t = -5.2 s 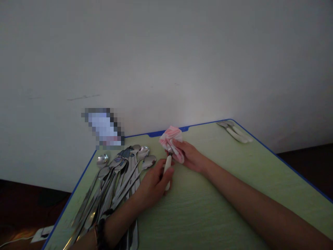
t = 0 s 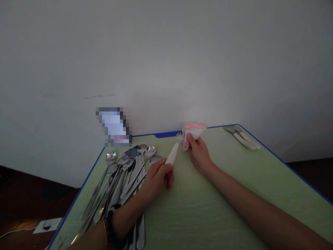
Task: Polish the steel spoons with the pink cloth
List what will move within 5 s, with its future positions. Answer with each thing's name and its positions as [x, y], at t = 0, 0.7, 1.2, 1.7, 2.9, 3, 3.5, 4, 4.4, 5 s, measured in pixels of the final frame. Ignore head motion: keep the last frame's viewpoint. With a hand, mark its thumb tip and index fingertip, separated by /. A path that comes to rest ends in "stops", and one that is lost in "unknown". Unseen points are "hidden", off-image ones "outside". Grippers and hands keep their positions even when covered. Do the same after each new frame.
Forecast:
pink and white cloth: [193, 133] [183, 152] [195, 151] [195, 151] [195, 151] [195, 151] [195, 151] [195, 151] [195, 151] [196, 148]
white-handled fork: [174, 149] [170, 144] [184, 155] [219, 143] [234, 139] stops
long steel spoon: [138, 183] [138, 183] [138, 183] [138, 183] [138, 183] [138, 183] [138, 183] [138, 183] [139, 182] [156, 166]
left hand: [171, 163]/[171, 174] [173, 161]/[171, 172] [184, 175]/[176, 183] [186, 180]/[185, 185] [186, 180]/[183, 188] [187, 180]/[183, 188] [152, 169]/[154, 162] [141, 216]/[140, 179] [135, 188]/[135, 186] [160, 169]/[160, 179]
right hand: [187, 133]/[187, 141] [190, 142]/[189, 144] [181, 160]/[181, 165] [220, 146]/[216, 143] [237, 147]/[233, 138] [236, 148]/[231, 138] [180, 161]/[179, 148] [179, 160]/[177, 149] [180, 159]/[177, 150] [195, 141]/[193, 144]

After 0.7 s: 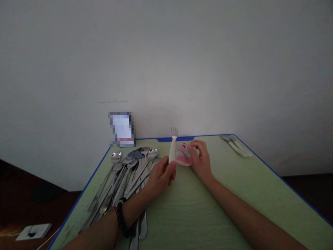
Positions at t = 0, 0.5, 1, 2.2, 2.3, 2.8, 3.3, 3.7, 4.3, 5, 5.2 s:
pink and white cloth: [185, 154] [195, 153] [195, 153] [195, 153] [195, 153] [195, 153] [195, 153] [195, 153] [196, 150] [193, 140] [192, 141]
white-handled fork: [173, 147] [185, 158] [216, 149] [229, 147] stops
long steel spoon: [142, 181] [142, 181] [142, 181] [142, 181] [142, 181] [142, 181] [142, 181] [142, 181] [160, 165] [170, 158] [171, 158]
left hand: [176, 161]/[174, 171] [185, 174]/[178, 181] [186, 179]/[185, 184] [187, 179]/[183, 187] [187, 179]/[184, 187] [156, 168]/[157, 162] [145, 210]/[145, 177] [140, 184]/[140, 183] [165, 167]/[164, 176] [174, 158]/[175, 162] [176, 160]/[176, 164]
right hand: [191, 145]/[190, 147] [183, 160]/[182, 165] [217, 152]/[214, 149] [232, 154]/[228, 145] [231, 154]/[226, 145] [181, 163]/[180, 151] [180, 162]/[179, 152] [181, 161]/[179, 153] [195, 146]/[193, 148] [196, 140]/[192, 139] [195, 140]/[191, 140]

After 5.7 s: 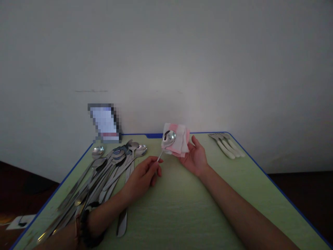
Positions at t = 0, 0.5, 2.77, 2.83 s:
long steel spoon: [158, 160] [159, 162] [166, 167] [166, 167]
left hand: [160, 162]/[162, 163] [162, 164]/[162, 168] [163, 175]/[168, 167] [163, 175]/[168, 167]
right hand: [190, 135]/[179, 138] [180, 142]/[177, 144] unknown

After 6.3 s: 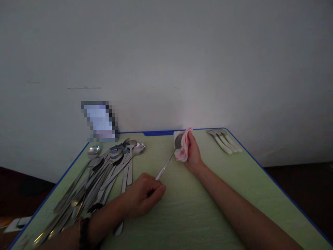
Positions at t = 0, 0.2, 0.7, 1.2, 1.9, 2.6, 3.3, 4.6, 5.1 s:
pink and white cloth: [184, 145] [178, 143] [178, 136] [177, 137] [175, 141] [181, 140] [180, 141] [174, 144] [186, 139]
long steel spoon: [165, 167] [162, 164] [158, 161] [162, 163] [162, 167] [166, 167] [165, 165] [162, 165] [165, 163]
left hand: [165, 187]/[150, 199] [165, 183]/[150, 194] [162, 177]/[149, 190] [163, 184]/[153, 197] [165, 189]/[154, 201] [164, 193]/[153, 203] [165, 189]/[153, 200] [164, 187]/[152, 199] [163, 179]/[166, 176]
right hand: [188, 130]/[180, 137] [183, 136]/[180, 138] [182, 132]/[178, 133] [177, 136]/[175, 136] [173, 139]/[171, 139] [180, 133]/[177, 138] [180, 134]/[177, 137] [174, 137]/[171, 145] [185, 132]/[180, 136]

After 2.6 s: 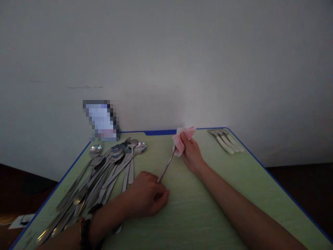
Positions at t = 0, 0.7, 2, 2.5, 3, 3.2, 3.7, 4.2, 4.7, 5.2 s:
pink and white cloth: [183, 140] [181, 140] [176, 144] [188, 138] [183, 140] [181, 141] [184, 140] [184, 139] [178, 142] [184, 140]
long steel spoon: [167, 167] [166, 165] [163, 165] [167, 162] [167, 161] [167, 165] [168, 163] [169, 162] [169, 159] [171, 164]
left hand: [165, 193]/[154, 203] [166, 189]/[154, 199] [166, 187]/[154, 199] [164, 179]/[168, 176] [164, 168]/[169, 173] [165, 169]/[163, 186] [166, 172]/[159, 190] [168, 179]/[161, 190] [168, 176]/[161, 188] [167, 187]/[155, 194]
right hand: [181, 133]/[178, 138] [181, 133]/[178, 137] [175, 137]/[173, 145] [187, 132]/[181, 136] unknown

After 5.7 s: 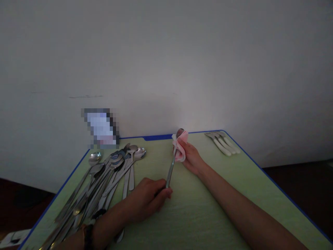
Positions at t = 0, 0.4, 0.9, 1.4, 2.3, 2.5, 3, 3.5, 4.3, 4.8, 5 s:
pink and white cloth: [180, 146] [177, 147] [182, 143] [181, 144] [173, 152] [174, 150] [174, 151] [174, 152] [175, 151] [181, 145] [175, 147]
long steel spoon: [172, 167] [170, 165] [172, 170] [163, 166] [153, 166] [154, 166] [155, 167] [156, 169] [155, 170] [153, 167] [153, 167]
left hand: [171, 189]/[162, 203] [168, 183]/[167, 194] [168, 190]/[155, 201] [159, 178]/[158, 187] [153, 161]/[151, 179] [153, 162]/[153, 179] [156, 165]/[156, 184] [157, 167]/[156, 188] [157, 167]/[157, 186] [154, 162]/[155, 179] [155, 163]/[155, 180]
right hand: [178, 138]/[176, 144] [176, 142]/[174, 147] [183, 134]/[181, 137] [179, 138]/[179, 140] [170, 148]/[170, 149] [173, 144]/[172, 145] [171, 147]/[171, 145] [173, 153]/[172, 147] [170, 147]/[171, 146] [191, 134]/[182, 137] [188, 135]/[176, 142]

